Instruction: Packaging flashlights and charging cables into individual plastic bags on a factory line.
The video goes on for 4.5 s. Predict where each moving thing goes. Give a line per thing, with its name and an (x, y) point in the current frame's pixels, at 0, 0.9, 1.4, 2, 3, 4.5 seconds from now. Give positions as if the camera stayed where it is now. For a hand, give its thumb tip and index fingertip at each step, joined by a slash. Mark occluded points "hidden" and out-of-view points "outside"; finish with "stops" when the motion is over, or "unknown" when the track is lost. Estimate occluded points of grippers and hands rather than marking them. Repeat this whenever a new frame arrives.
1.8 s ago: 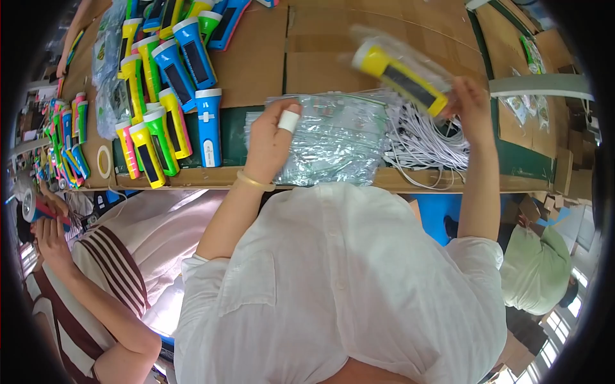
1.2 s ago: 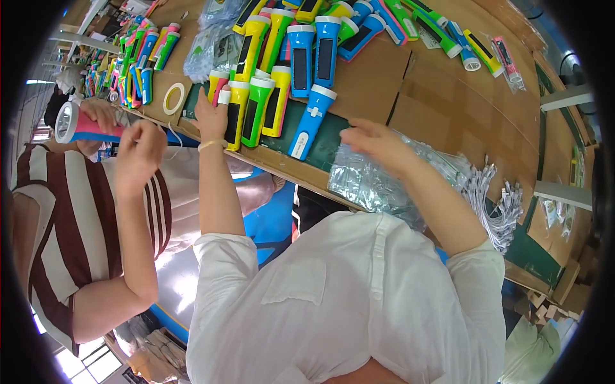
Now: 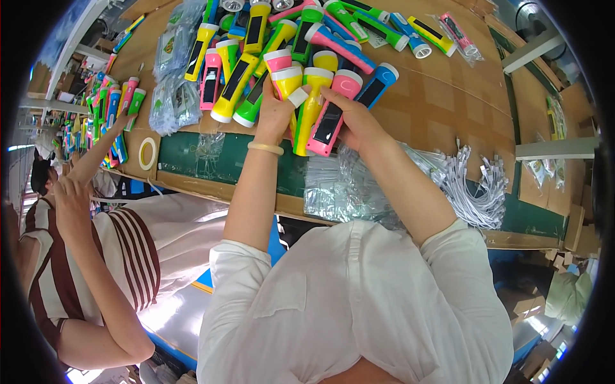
bunch of colorful flashlights: (303, 94) (353, 63) (348, 66) stops
blue and yellow flashlight: (376, 87) (439, 87) stops
pink and blue flashlight: (332, 113) (395, 82) (406, 104) stops
green flashlight with yellow back: (309, 110) (377, 74) (379, 104) stops
yellow flashlight with green back: (234, 88) (234, 88) (234, 139) (372, 45) (376, 73) (376, 73)
left hand: (308, 88)/(287, 71) (363, 56)/(331, 34) (243, 139)/(228, 110) (362, 53)/(378, 28) (386, 179)/(403, 171) (365, 179)/(384, 168)
right hand: (324, 88)/(317, 92) (399, 58)/(423, 59) (413, 142)/(436, 120) (390, 188)/(383, 154) (405, 183)/(408, 173) (400, 185)/(399, 179)

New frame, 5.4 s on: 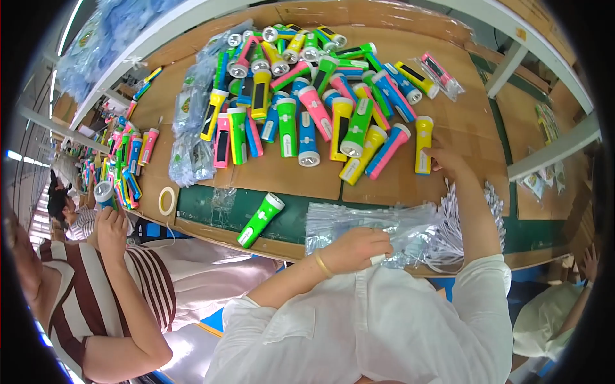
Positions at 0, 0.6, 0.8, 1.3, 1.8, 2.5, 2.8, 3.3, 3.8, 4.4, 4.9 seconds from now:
blue and yellow flashlight: (424, 145) (431, 151) (413, 195) (394, 239) (395, 231) (397, 234) (394, 234) (387, 235) (384, 238) (395, 244) (503, 123)
clear plastic bag: (389, 235) (404, 227) (395, 235) (402, 233) (408, 231) (402, 230) (398, 229) (388, 231) (381, 233) (398, 240) (503, 125)
white charging cable: hidden hidden hidden hidden (432, 263) (490, 221) (416, 230) (383, 223) (378, 227) (387, 239) (505, 121)
left hand: (378, 256)/(387, 253) (372, 243)/(375, 239) (376, 241)/(381, 236) (375, 253)/(379, 247) (362, 225)/(362, 218) (367, 234)/(365, 227) (367, 232)/(365, 224) (352, 229)/(354, 222) (344, 235)/(347, 229) (370, 224)/(372, 214) (371, 224)/(372, 216)
right hand: (422, 148)/(428, 136) (424, 171)/(430, 150) (402, 224)/(405, 190) (406, 245)/(403, 237) (439, 266)/(441, 258) (519, 223)/(513, 235) (439, 233)/(447, 238) (385, 229)/(390, 219) (397, 233)/(399, 227) (421, 236)/(422, 231) (513, 123)/(514, 124)

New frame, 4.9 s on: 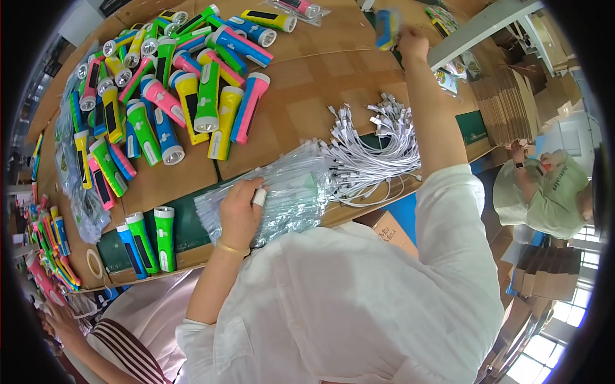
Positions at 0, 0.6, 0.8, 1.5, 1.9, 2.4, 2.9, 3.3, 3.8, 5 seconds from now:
blue and yellow flashlight: (386, 29) (417, 27) stops
pink and blue flashlight: (250, 108) (250, 108) (250, 108) (250, 108) (255, 106) (272, 105) (262, 172) (279, 198) (286, 205) (274, 210)
clear plastic bag: (387, 31) (419, 27) stops
clear plastic bag: (283, 192) (276, 201) (264, 197) (270, 197) (278, 195) (276, 196) (273, 215) (273, 212) (287, 205) (271, 207)
white charging cable: hidden hidden hidden hidden hidden hidden hidden hidden (364, 153) (326, 167)
left hand: (266, 191)/(263, 182) (254, 195)/(248, 190) (241, 201)/(234, 196) (242, 215)/(244, 206) (263, 225)/(272, 220) (265, 223)/(268, 218) (266, 215)/(267, 209) (254, 221)/(252, 217) (248, 208)/(243, 205) (253, 209)/(249, 206)
right hand: (401, 28)/(403, 29) (287, 180)/(287, 175) (279, 174)/(270, 166) (291, 174)/(293, 168) (252, 98)/(272, 72) (267, 122)/(285, 101) (272, 191)/(261, 155) (307, 201)/(283, 184) (361, 155)/(361, 151) (354, 167)/(347, 167)

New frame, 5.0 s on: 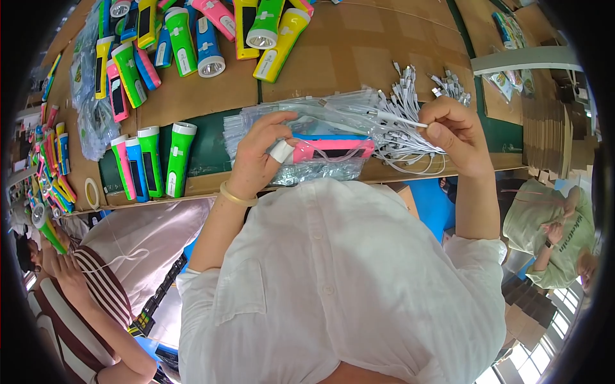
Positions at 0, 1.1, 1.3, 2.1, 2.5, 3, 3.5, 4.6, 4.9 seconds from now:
pink and blue flashlight: (327, 149) (305, 157) (305, 157) (498, 29) (502, 25) (502, 25) (502, 25) hidden hidden
green flashlight with yellow back: (281, 46) (281, 46) (281, 46) (281, 46) (281, 46) (281, 46) (281, 46) (343, 79) (336, 128)
clear plastic bag: (327, 144) (300, 161) (300, 160) (501, 30) (506, 27) (506, 27) (506, 27) hidden hidden
clear plastic bag: hidden hidden hidden (336, 132) (329, 133) (313, 141) (312, 134) (322, 149) (323, 155)
white charging cable: (399, 119) (302, 135) (311, 141) (501, 29) hidden hidden hidden hidden hidden
left hand: (291, 144)/(288, 139) (277, 146)/(278, 136) (275, 147)/(275, 140) (315, 104)/(316, 95) (321, 106)/(325, 97) (282, 120)/(281, 108) (276, 135)/(285, 124) (301, 151)/(305, 145) (298, 153)/(300, 147)
right hand: (430, 130)/(420, 127) (297, 147)/(297, 134) (300, 146)/(301, 135) (487, 20)/(491, 17) (342, 109)/(340, 100) (316, 116)/(305, 106) (335, 112)/(332, 106) (335, 115)/(330, 78) (364, 148)/(347, 119)

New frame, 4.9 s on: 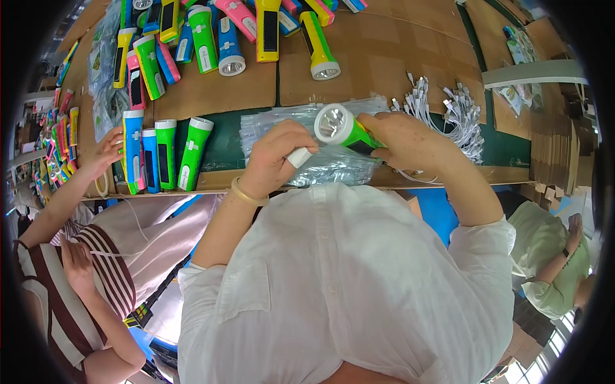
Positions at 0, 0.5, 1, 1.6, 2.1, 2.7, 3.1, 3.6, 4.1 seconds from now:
green flashlight with yellow back: (350, 132) (341, 144) (345, 156) (344, 161) (336, 147) (338, 152) (323, 161) (338, 155) (371, 167)
clear plastic bag: (336, 156) (344, 140) (326, 163) (327, 170) (332, 148) (332, 151) (314, 169) (331, 154) (380, 160)
white charging cable: hidden hidden (452, 136) (451, 131) (450, 95) (355, 132) (322, 137) (333, 140) (344, 157)
left hand: (312, 153)/(315, 147) (300, 143)/(304, 137) (331, 146)/(331, 142) (328, 151)/(331, 145) (312, 145)/(313, 138) (303, 142)/(301, 133) (293, 145)/(295, 135) (294, 143)/(292, 136) (317, 138)/(322, 133)
right hand: (376, 153)/(361, 124) (384, 131)/(379, 120) (453, 135)/(455, 134) (459, 133)/(461, 135) (492, 91)/(484, 96) (387, 134)/(392, 135) (310, 145)/(310, 133) (373, 144)/(371, 135) (372, 157)/(370, 150)

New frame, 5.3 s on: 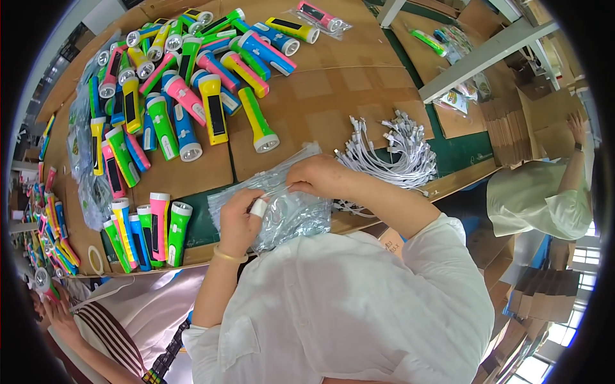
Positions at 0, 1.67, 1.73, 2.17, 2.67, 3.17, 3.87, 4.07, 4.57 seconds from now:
yellow flashlight with green back: (257, 120) (291, 145) (299, 172) (303, 197) (298, 196) (284, 220) (298, 209) stops
white charging cable: hidden hidden hidden hidden hidden hidden (408, 138) (437, 105) (329, 167)
left hand: (263, 202)/(260, 196) (275, 225)/(276, 222) (276, 222)/(276, 218) (288, 217)/(287, 213) (285, 222)/(284, 218) (270, 214)/(266, 210) (263, 209)/(258, 203) (264, 211)/(259, 206) (265, 214)/(260, 209)
right hand: (293, 191)/(293, 185) (324, 158)/(306, 129) (349, 178)/(322, 155) (330, 203)/(302, 171) (316, 207)/(301, 187) (303, 215)/(289, 204) (415, 137)/(414, 134) (447, 118)/(439, 117) (350, 172)/(349, 170)

